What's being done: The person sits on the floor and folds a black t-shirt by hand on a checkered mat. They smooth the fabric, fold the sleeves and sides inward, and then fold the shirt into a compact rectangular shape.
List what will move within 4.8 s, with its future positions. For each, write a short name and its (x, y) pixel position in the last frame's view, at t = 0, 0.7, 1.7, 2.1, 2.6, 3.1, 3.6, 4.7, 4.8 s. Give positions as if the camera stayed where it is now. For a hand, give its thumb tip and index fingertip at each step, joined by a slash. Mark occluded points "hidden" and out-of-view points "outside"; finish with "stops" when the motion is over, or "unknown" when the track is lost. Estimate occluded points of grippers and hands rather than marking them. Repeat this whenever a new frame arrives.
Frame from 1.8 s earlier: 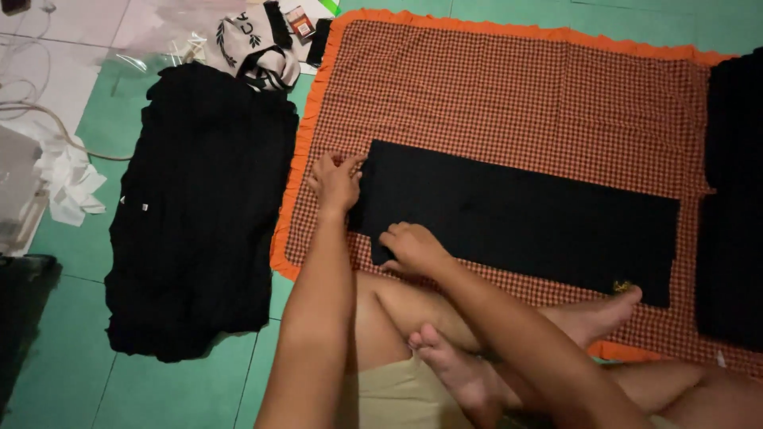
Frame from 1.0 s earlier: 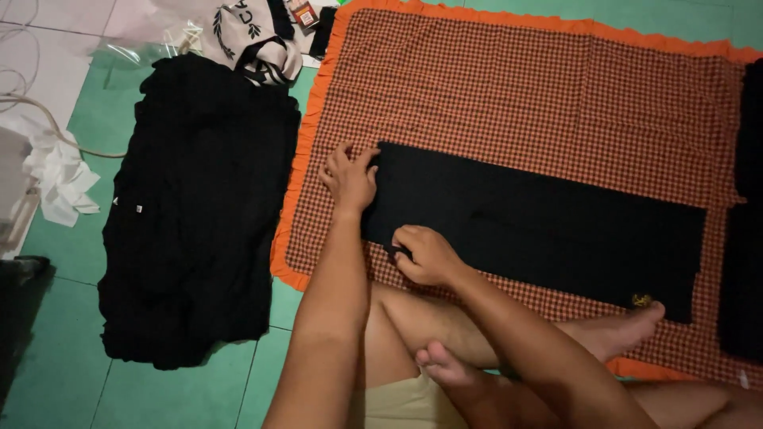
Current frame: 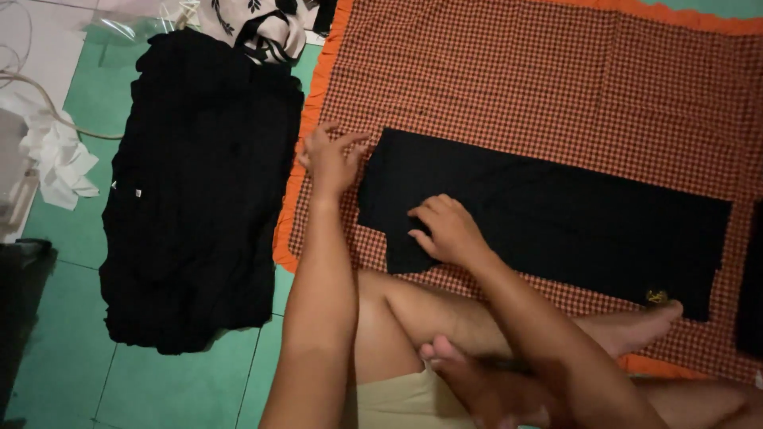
black t-shirt with yellow logo patch: (539, 222) (539, 222) (561, 230) (555, 226) (553, 222) (550, 223) stops
left hand: (363, 148)/(364, 137) (478, 209)/(476, 188) (480, 216)/(484, 209) (494, 206)/(497, 206) (492, 213)/(493, 208) (505, 226)/(517, 210) (530, 222)/(525, 221) (584, 249)/(579, 238) (594, 250)/(600, 233)
right hand: (412, 233)/(410, 214) (597, 231)/(606, 212) (723, 272)/(724, 262) (720, 264)/(726, 259) (728, 271)/(731, 263) (706, 278)/(711, 268) (699, 273)/(700, 261) (700, 255)/(702, 249) (711, 251)/(718, 233)

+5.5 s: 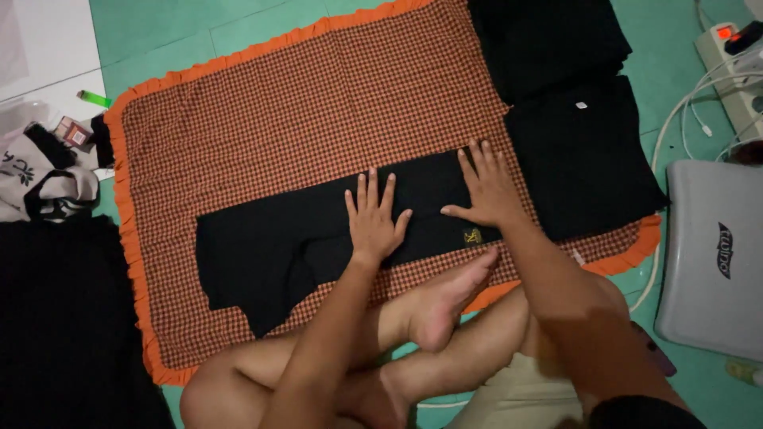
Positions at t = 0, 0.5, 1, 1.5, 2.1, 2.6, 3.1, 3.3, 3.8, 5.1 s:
left hand: (410, 211)/(393, 175) (402, 214)/(378, 175) (266, 247)/(257, 249) (222, 233)/(215, 214) (223, 260)/(216, 276) (239, 306)/(248, 313) (238, 316)/(245, 319) (229, 315)/(234, 316) (221, 248)/(205, 225) (279, 319)/(264, 311)
right hand: (442, 211)/(460, 151) (439, 211)/(449, 147) (422, 198)/(439, 140) (267, 295)/(254, 227) (308, 254)/(317, 244) (312, 276)/(319, 266) (313, 285)/(321, 270) (307, 283)/(312, 266) (249, 332)/(231, 295) (315, 295)/(312, 285)

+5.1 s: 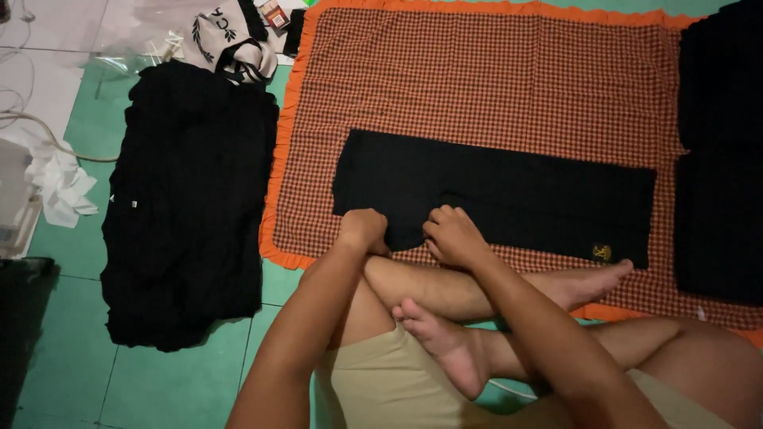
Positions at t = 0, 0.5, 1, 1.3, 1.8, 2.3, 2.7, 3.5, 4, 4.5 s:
left hand: (387, 250)/(373, 237) (379, 235)/(373, 231) (370, 174)/(373, 175) (385, 167)/(375, 162) (372, 142)/(367, 139) (374, 142)/(364, 137) (368, 143)/(362, 140) (401, 180)/(385, 145) (399, 174)/(371, 139) (452, 191)/(457, 187)
right hand: (428, 243)/(429, 233) (437, 227)/(427, 219) (429, 195)/(430, 184) (434, 174)/(431, 164) (437, 167)/(429, 164) (432, 171)/(426, 152) (430, 172)/(424, 151) (402, 197)/(416, 155) (402, 201)/(417, 158) (576, 217)/(579, 200)

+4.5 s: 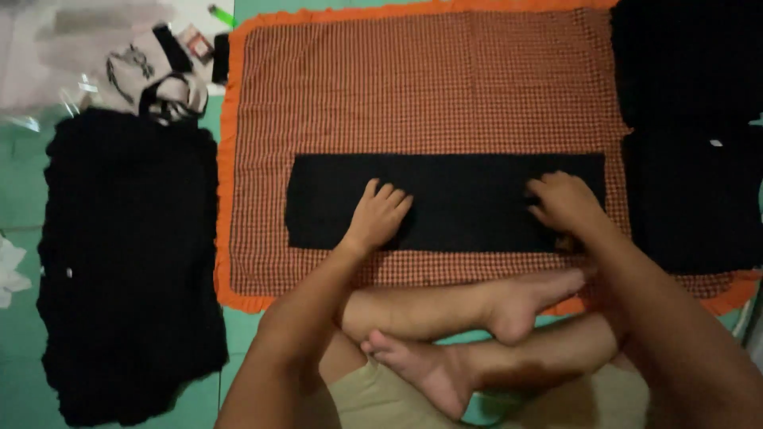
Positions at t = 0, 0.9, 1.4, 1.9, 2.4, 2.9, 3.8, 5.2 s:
left hand: (406, 206)/(410, 201) (431, 212)/(434, 205) (451, 212)/(441, 208) (499, 205)/(480, 163) (498, 205)/(478, 162) (494, 205)/(475, 161) (578, 210)/(563, 162) (577, 210)/(572, 166)
right hand: (533, 212)/(534, 193) (586, 217)/(588, 207) (586, 216)/(590, 211) (540, 218)/(568, 167) (561, 196)/(585, 157) (557, 198)/(586, 158) (589, 189)/(608, 183) (599, 191)/(611, 150)

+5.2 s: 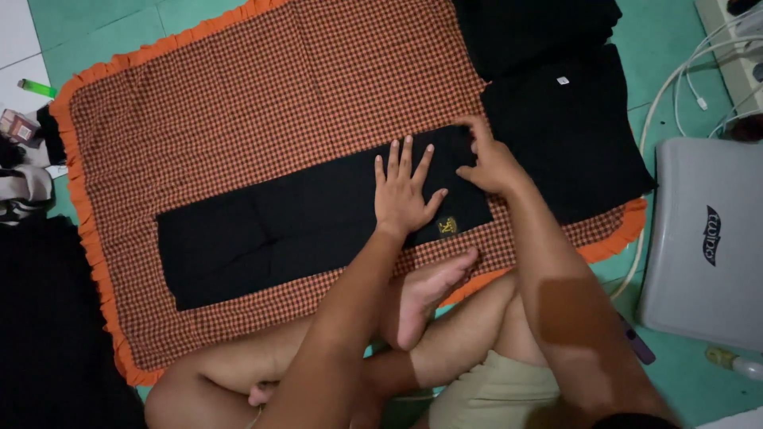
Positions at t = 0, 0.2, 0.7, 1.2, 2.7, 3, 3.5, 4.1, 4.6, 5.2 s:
black t-shirt with yellow logo patch: (324, 222) (323, 222) (316, 219) (298, 221) (298, 224) stops
left hand: (447, 191)/(431, 146) (447, 192)/(431, 147) (398, 164)/(397, 155) (361, 178)/(377, 181) (374, 158)/(362, 164) (364, 162)/(355, 166) (410, 243)/(383, 183) (409, 236)/(377, 162) (404, 220)/(377, 169) (410, 203)/(378, 163)
right hand: (456, 168)/(458, 120) (457, 179)/(447, 149) (435, 191)/(422, 135) (390, 213)/(378, 155) (416, 173)/(407, 146) (413, 179)/(403, 145) (411, 217)/(401, 153) (405, 224)/(394, 146) (408, 232)/(395, 149) (416, 166)/(416, 141)

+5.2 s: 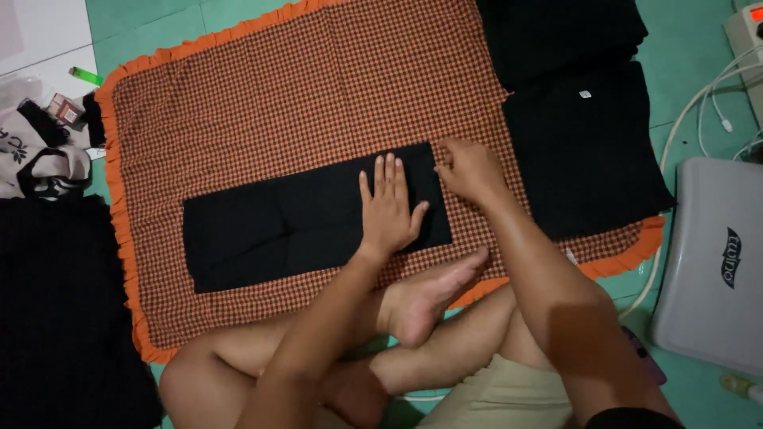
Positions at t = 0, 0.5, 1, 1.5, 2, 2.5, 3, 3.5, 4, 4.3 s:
black t-shirt with yellow logo patch: (315, 219) (318, 220) (317, 221) (312, 220) (287, 229) (257, 233) (224, 245) (212, 250) (222, 245) (229, 243)
left hand: (428, 202)/(400, 161) (428, 213)/(396, 171) (422, 210)/(396, 169) (429, 184)/(403, 173) (395, 194)/(381, 172) (293, 225)/(280, 173) (225, 260)/(205, 202) (223, 267)/(209, 209) (243, 247)/(232, 226) (235, 261)/(223, 246)
right hand: (437, 167)/(438, 143) (424, 184)/(440, 168) (426, 213)/(415, 161) (431, 211)/(407, 151) (392, 226)/(374, 152) (381, 220)/(365, 155) (275, 212)/(252, 173) (209, 212)/(218, 210) (202, 205)/(202, 203) (209, 196)/(211, 194)

